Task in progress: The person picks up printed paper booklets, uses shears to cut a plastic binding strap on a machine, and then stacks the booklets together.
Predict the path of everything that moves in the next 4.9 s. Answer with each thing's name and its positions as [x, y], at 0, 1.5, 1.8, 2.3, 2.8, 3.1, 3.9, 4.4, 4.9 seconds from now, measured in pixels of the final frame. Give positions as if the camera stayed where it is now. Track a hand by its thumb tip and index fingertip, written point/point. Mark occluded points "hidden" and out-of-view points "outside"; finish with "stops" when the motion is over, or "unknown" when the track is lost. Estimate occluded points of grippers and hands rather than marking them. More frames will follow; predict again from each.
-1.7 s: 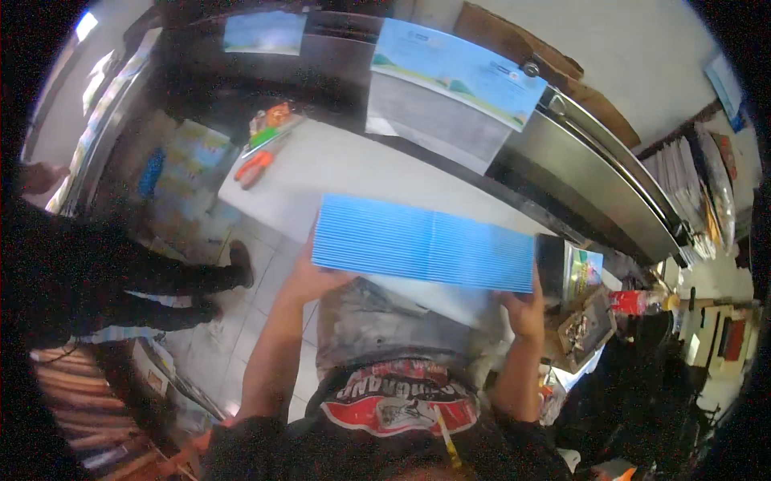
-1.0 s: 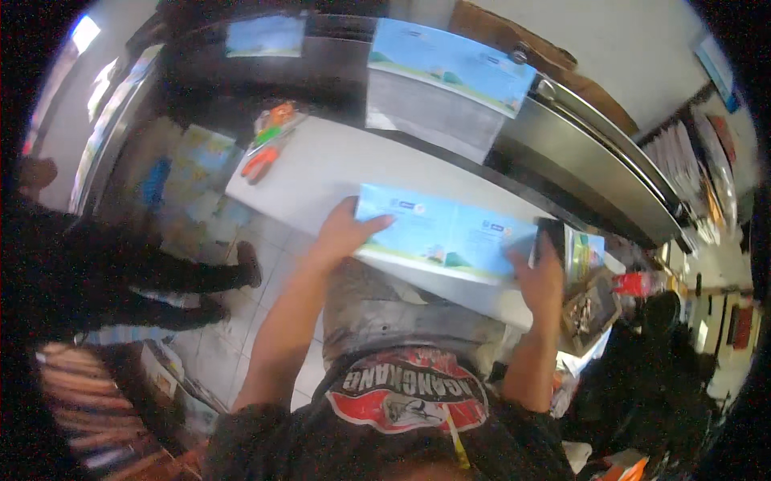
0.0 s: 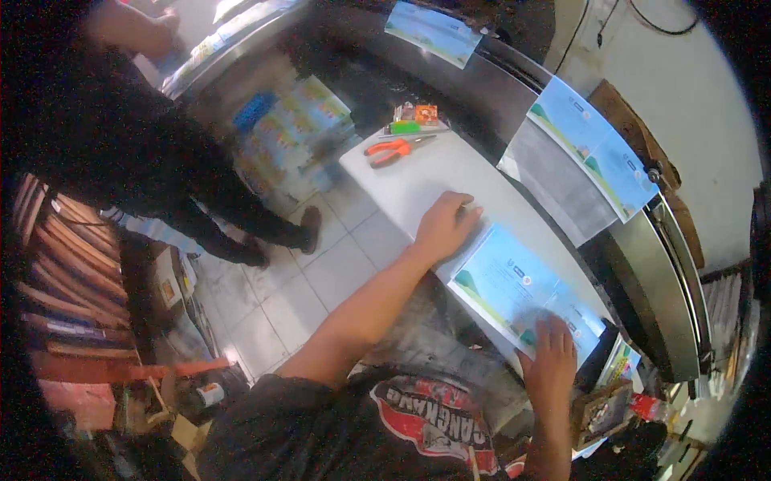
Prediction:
blue printed booklet: [525, 295] [572, 298] [696, 228] [592, 142] stops
blue printed booklet: hidden hidden hidden [525, 297] [726, 213] [676, 256] [590, 141] stops
blue printed booklet: hidden hidden hidden hidden hidden hidden [545, 309] [670, 240] [433, 27]
right hand: [521, 353]/[543, 318] [649, 313]/[650, 298] [702, 299]/[706, 275] [518, 354]/[535, 321] [726, 287]/[733, 260] [669, 305]/[671, 283] [620, 318]/[614, 298] [674, 286]/[675, 263] [527, 348]/[548, 310]

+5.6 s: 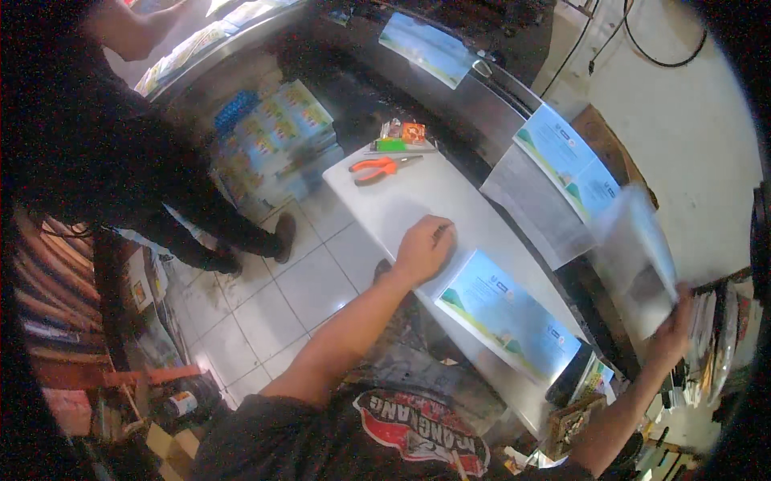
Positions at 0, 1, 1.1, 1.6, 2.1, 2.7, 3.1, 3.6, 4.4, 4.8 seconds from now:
blue printed booklet: [638, 259] [435, 41] [435, 41] [435, 41] [435, 41] [435, 41] [435, 41] [435, 41] hidden hidden
blue printed booklet: hidden [515, 315] [543, 318] [673, 270] [671, 262] [596, 179] stops
blue printed booklet: hidden hidden hidden hidden hidden [505, 321] [695, 242] [578, 176] stops
blue printed booklet: hidden hidden hidden hidden hidden hidden hidden hidden [694, 252] [664, 297]
right hand: [668, 314]/[672, 287] [531, 357]/[536, 335] [608, 320]/[602, 303] [668, 311]/[678, 290] [672, 311]/[679, 295] [501, 372]/[514, 338] [687, 307]/[696, 280] [553, 345]/[569, 318] [682, 310]/[690, 288] [565, 339]/[584, 315]

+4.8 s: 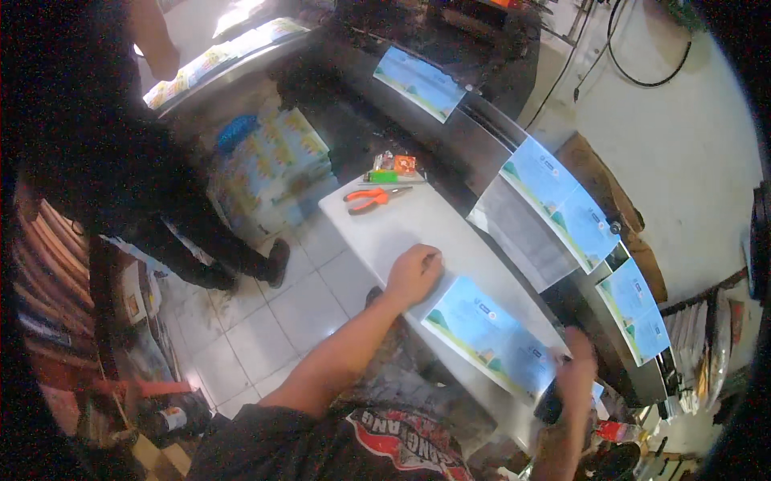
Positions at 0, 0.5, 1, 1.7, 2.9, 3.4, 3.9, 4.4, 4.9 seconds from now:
blue printed booklet: hidden [500, 343] [634, 283] [420, 82] stops
blue printed booklet: hidden hidden hidden [499, 330] [618, 280] stops
blue printed booklet: hidden hidden hidden hidden hidden [490, 339] [633, 284] [555, 197] [555, 197]
blue printed booklet: hidden hidden hidden hidden hidden hidden hidden [492, 337] [581, 302]
right hand: [552, 356]/[570, 333] [565, 352]/[555, 337] [643, 321]/[645, 299] [487, 387]/[503, 353] [600, 342]/[604, 329] [531, 370]/[529, 352] [643, 326]/[648, 305] [486, 382]/[504, 345] [630, 327]/[635, 308]

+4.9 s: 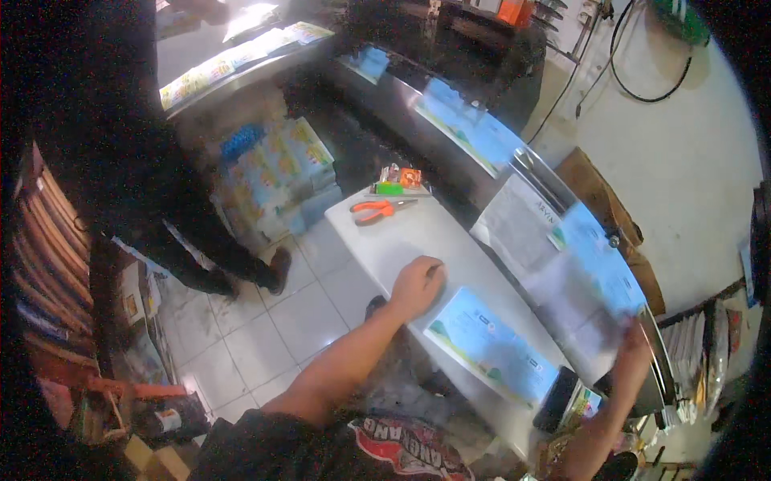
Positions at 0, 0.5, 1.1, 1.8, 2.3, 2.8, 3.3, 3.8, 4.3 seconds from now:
blue printed booklet: [578, 315] [633, 297] [556, 216] stops
blue printed booklet: hidden hidden hidden [669, 261] [553, 215] stops
blue printed booklet: hidden hidden hidden hidden hidden [511, 349] [625, 297] [425, 100] [425, 100]
right hand: [626, 338]/[630, 320] [636, 330]/[639, 308] [494, 385]/[515, 357] [659, 329]/[670, 299] [533, 371]/[549, 345] [576, 357]/[577, 346] [632, 333]/[634, 310] [493, 382]/[515, 348] [561, 359]/[559, 350]

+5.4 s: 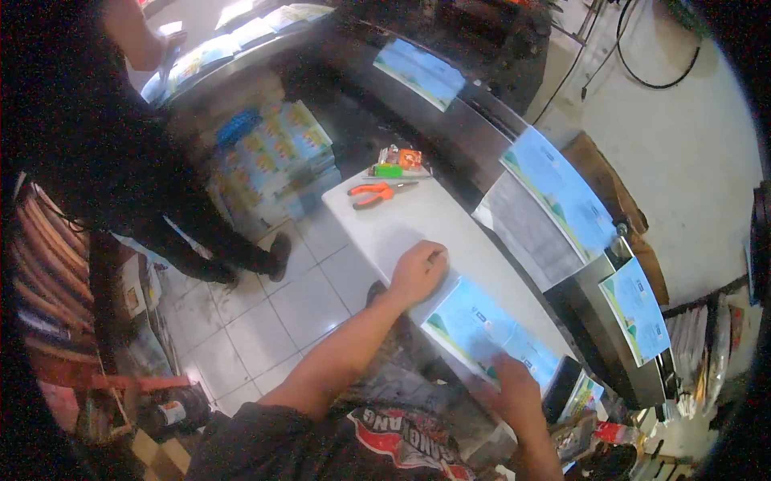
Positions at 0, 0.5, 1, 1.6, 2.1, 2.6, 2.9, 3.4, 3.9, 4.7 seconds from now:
blue printed booklet: [489, 337] [679, 252] [557, 194] stops
blue printed booklet: hidden hidden hidden [489, 355] [643, 289] [633, 309] stops
blue printed booklet: hidden hidden hidden hidden hidden hidden [487, 334] [678, 258] [425, 75] [425, 75]
right hand: [485, 384]/[495, 359] [672, 310]/[680, 286] [588, 336]/[601, 318] [548, 356]/[542, 345] [651, 317]/[656, 296] [495, 367]/[516, 343] [489, 381]/[499, 358] [670, 308]/[676, 286] [575, 342]/[588, 322] [667, 313]/[672, 298]

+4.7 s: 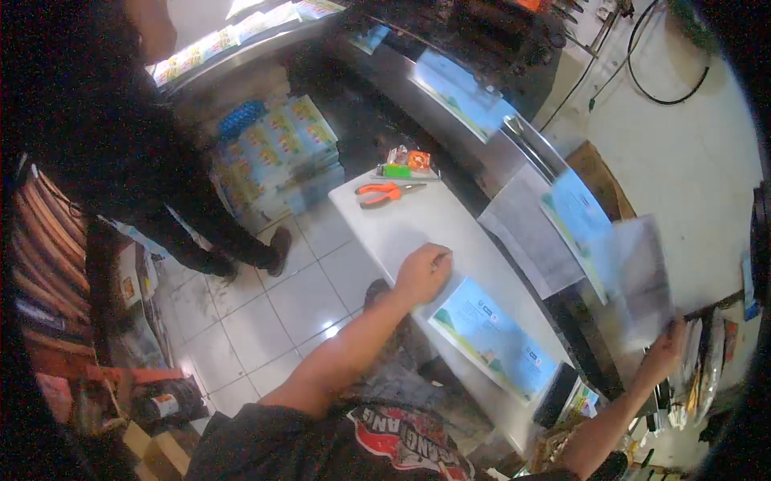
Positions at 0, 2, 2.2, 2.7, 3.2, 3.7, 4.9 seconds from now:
blue printed booklet: [638, 289] [568, 206] [568, 206] [568, 206] [571, 211] [612, 198] [437, 83]
left hand: [447, 259]/[444, 254] [448, 258]/[445, 252] [448, 260]/[445, 254] [443, 259]/[440, 252] [539, 202]/[532, 195] [550, 173]/[546, 161] [420, 86]/[419, 96]
right hand: [664, 323]/[669, 309] [628, 340]/[631, 321] [624, 337]/[630, 321] [512, 366]/[524, 350] [489, 407]/[502, 391] [538, 403]/[568, 390] [654, 323]/[660, 315]

